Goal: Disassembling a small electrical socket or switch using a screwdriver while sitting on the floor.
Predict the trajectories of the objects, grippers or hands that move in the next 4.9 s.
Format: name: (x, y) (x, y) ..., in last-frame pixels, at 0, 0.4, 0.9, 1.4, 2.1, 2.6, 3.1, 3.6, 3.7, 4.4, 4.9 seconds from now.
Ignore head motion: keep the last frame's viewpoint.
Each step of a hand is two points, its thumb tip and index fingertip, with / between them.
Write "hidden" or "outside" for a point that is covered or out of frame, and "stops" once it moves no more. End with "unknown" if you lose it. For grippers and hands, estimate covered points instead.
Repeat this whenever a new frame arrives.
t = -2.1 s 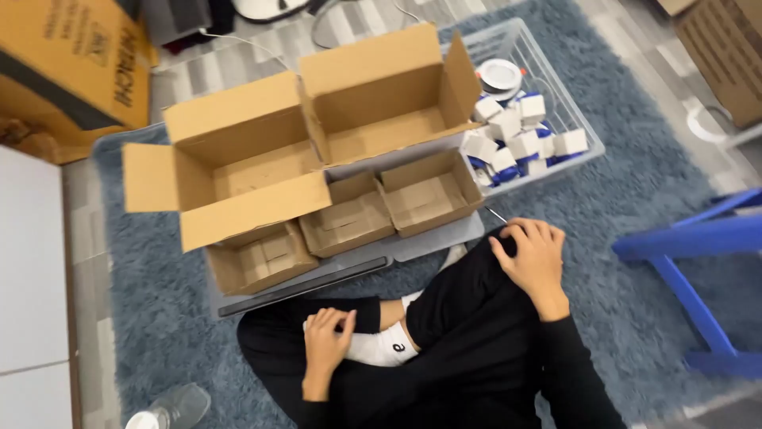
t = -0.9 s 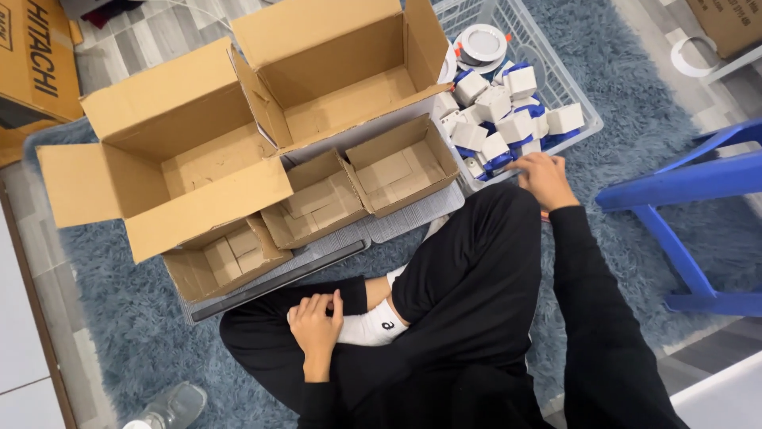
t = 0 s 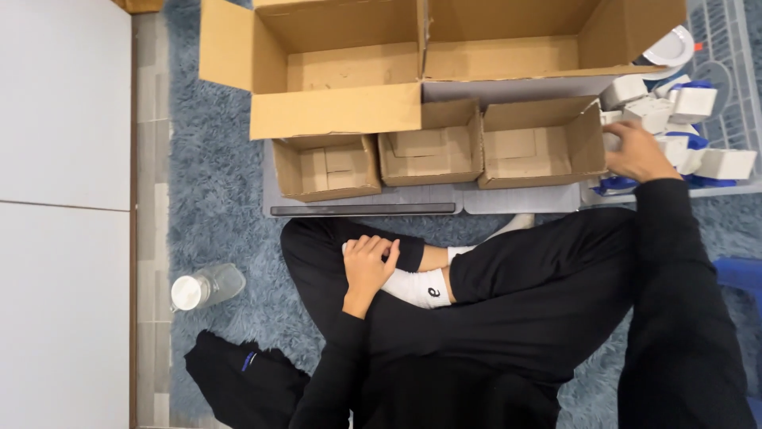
white and blue electrical socket: (612, 141) (626, 157) (577, 211) (506, 250) (501, 221) (443, 209) (433, 212) (435, 216) stops
small white round cap: hidden hidden hidden hidden (507, 214) (454, 206) hidden hidden hidden hidden hidden
left hand: (396, 238)/(388, 255) (394, 241)/(388, 258) (421, 238)/(420, 237) (348, 190)/(328, 170) (371, 171)/(378, 147) (395, 203)/(391, 184) (441, 213)/(444, 199) (444, 215)/(449, 207) (434, 214)/(447, 209) (435, 219)/(449, 215) (445, 223)/(459, 210)
right hand: (594, 155)/(601, 129) (610, 170)/(631, 143) (562, 230)/(608, 201) (504, 266)/(512, 224) (499, 242)/(506, 203) (444, 230)/(453, 193) (429, 231)/(441, 182) (438, 228)/(447, 187) stops

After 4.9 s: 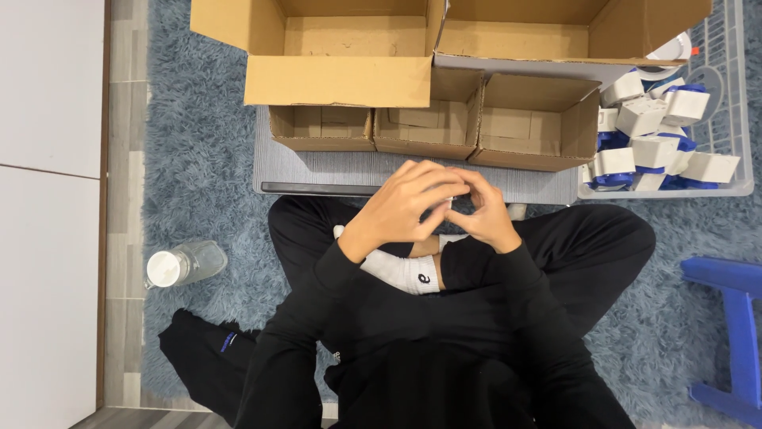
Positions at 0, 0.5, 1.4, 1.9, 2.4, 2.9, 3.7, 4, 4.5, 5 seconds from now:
white and blue electrical socket: (445, 199) (441, 194) (441, 199) (433, 196) (432, 193) (452, 197) (438, 190) (432, 188) stops
orange-handled screwdriver: hidden hidden hidden hidden hidden (678, 253) (655, 278) (651, 283) (734, 317) (547, 237)
small white round cap: hidden hidden hidden (442, 193) (431, 123) hidden hidden hidden hidden hidden
left hand: (453, 204)/(468, 191) (463, 199)/(467, 179) (449, 196)/(456, 189) (451, 210)/(453, 189) (441, 141)/(456, 132) (459, 199)/(470, 196) (449, 210)/(453, 173) (440, 212)/(440, 168) (444, 213)/(442, 174) (449, 210)/(433, 174)
right hand: (438, 211)/(450, 171) (439, 212)/(452, 173) (435, 215)/(449, 172) (436, 213)/(450, 172) (433, 218)/(446, 171) (472, 222)/(495, 166) (626, 253)/(629, 251) (635, 283)/(649, 276) (753, 327)/(735, 319) (583, 252)/(584, 243)

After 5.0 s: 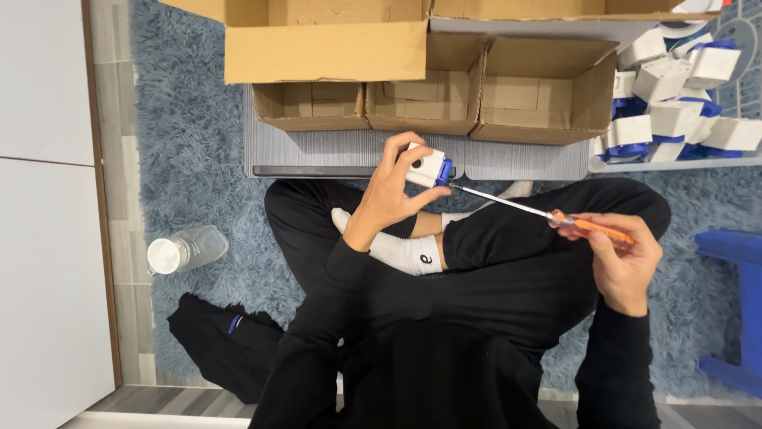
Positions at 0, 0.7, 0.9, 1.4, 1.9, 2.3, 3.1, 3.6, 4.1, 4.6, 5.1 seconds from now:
orange-handled screwdriver: (554, 217) (540, 210) (536, 210) (533, 210) (535, 205) (534, 210) (538, 205) stops
right hand: (592, 231)/(593, 221) (580, 220)/(578, 211) (578, 214)/(570, 211) (559, 235)/(573, 224) (566, 217)/(570, 208) (568, 210)/(557, 213) (559, 225)/(572, 206) (564, 222)/(576, 204) (569, 220)/(578, 208) (570, 219)/(574, 210) (574, 213)/(575, 206)

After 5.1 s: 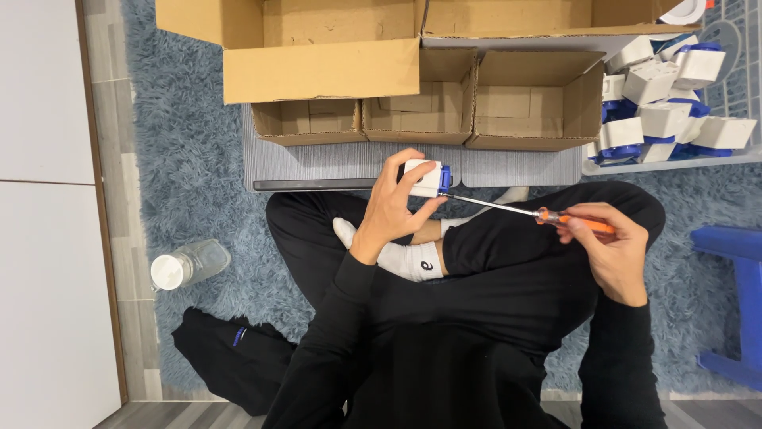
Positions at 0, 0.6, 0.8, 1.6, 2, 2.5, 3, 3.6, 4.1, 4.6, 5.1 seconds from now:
white and blue electrical socket: (426, 179) (426, 178) (426, 178) (425, 177) (426, 175) (422, 171) (418, 162) stops
orange-handled screwdriver: (538, 214) (538, 215) (538, 214) (537, 214) (538, 212) (548, 207) (541, 205) (546, 205) (557, 203) stops
small metal screw: hidden hidden hidden hidden (444, 192) (451, 181) (438, 184) (314, 172) hidden hidden hidden
left hand: (444, 195)/(433, 165) (444, 195)/(432, 164) (444, 195)/(432, 164) (444, 194)/(431, 164) (442, 191)/(430, 161) (440, 185)/(429, 154) (438, 196)/(435, 174) (332, 137)/(344, 136) (386, 166)/(380, 154) (423, 179)/(403, 143) (406, 180)/(410, 156)
right hand: (569, 219)/(569, 212) (567, 223)/(569, 213) (562, 231)/(573, 217) (568, 232)/(573, 200) (564, 228)/(573, 217) (574, 227)/(589, 221) (570, 224)/(585, 219) (576, 224)/(592, 221) (588, 224)/(603, 221) (592, 225)/(605, 216) (587, 225)/(597, 216)

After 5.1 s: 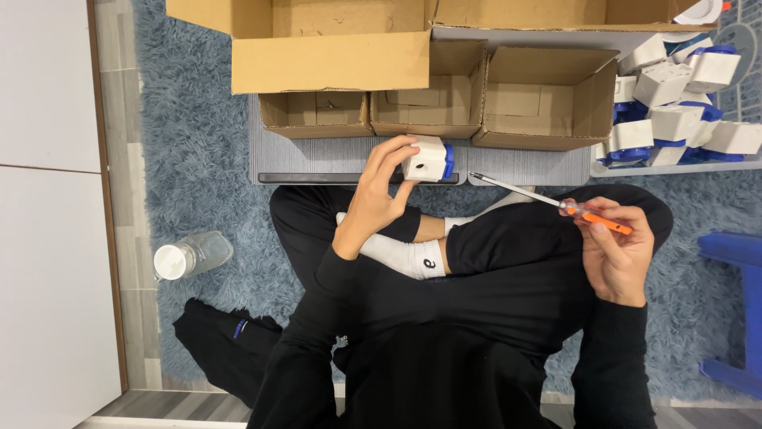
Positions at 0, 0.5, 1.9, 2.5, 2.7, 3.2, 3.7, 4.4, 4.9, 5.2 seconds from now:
orange-handled screwdriver: (561, 205) (550, 200) (546, 199) stops
left hand: (412, 175)/(417, 151) (428, 183)/(423, 162) (452, 194)/(426, 182) (451, 194)/(453, 169) stops
right hand: (594, 225)/(604, 217) (591, 211)/(600, 202) (590, 205)/(594, 200) (576, 213)/(586, 204) (571, 219)/(582, 206) (578, 212)/(582, 202) (579, 206)/(578, 200) (576, 215)/(583, 202) (578, 205)/(578, 201) (577, 203)/(570, 195)

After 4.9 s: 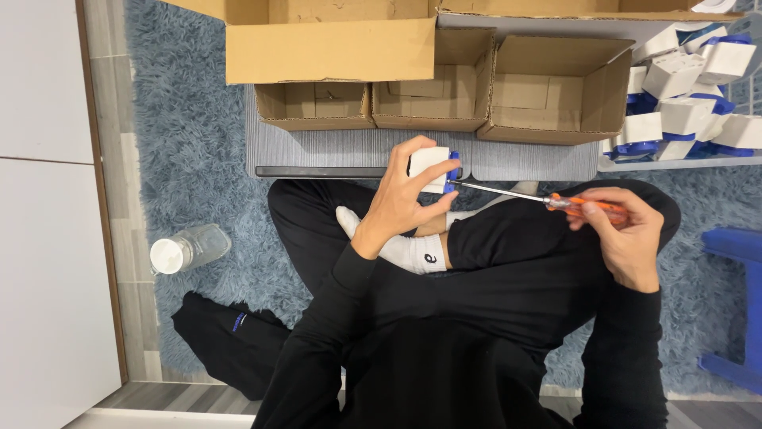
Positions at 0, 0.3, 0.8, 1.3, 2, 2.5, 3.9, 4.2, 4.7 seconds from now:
white and blue electrical socket: (433, 169) (433, 170) (432, 169) (433, 169) (433, 169) (432, 169) (431, 169) (431, 163) (435, 154)
orange-handled screwdriver: (549, 200) (548, 199) (551, 201) (553, 204) (554, 202) (553, 204) (560, 203) (561, 198) (573, 197)
left hand: (454, 189)/(457, 165) (455, 189)/(456, 164) (453, 190)/(456, 164) (444, 183)/(455, 164) (445, 183)/(456, 164) (449, 185)/(454, 163) (451, 175)/(454, 165) (450, 169)/(455, 167) (429, 169)/(432, 168)
right hand: (583, 202)/(583, 198) (583, 201)/(575, 191) (581, 216)/(592, 201) (585, 212)/(590, 202) (582, 220)/(598, 206) (581, 217)/(589, 208) (596, 216)/(596, 205) (598, 211)/(599, 201) (616, 213)/(616, 202)

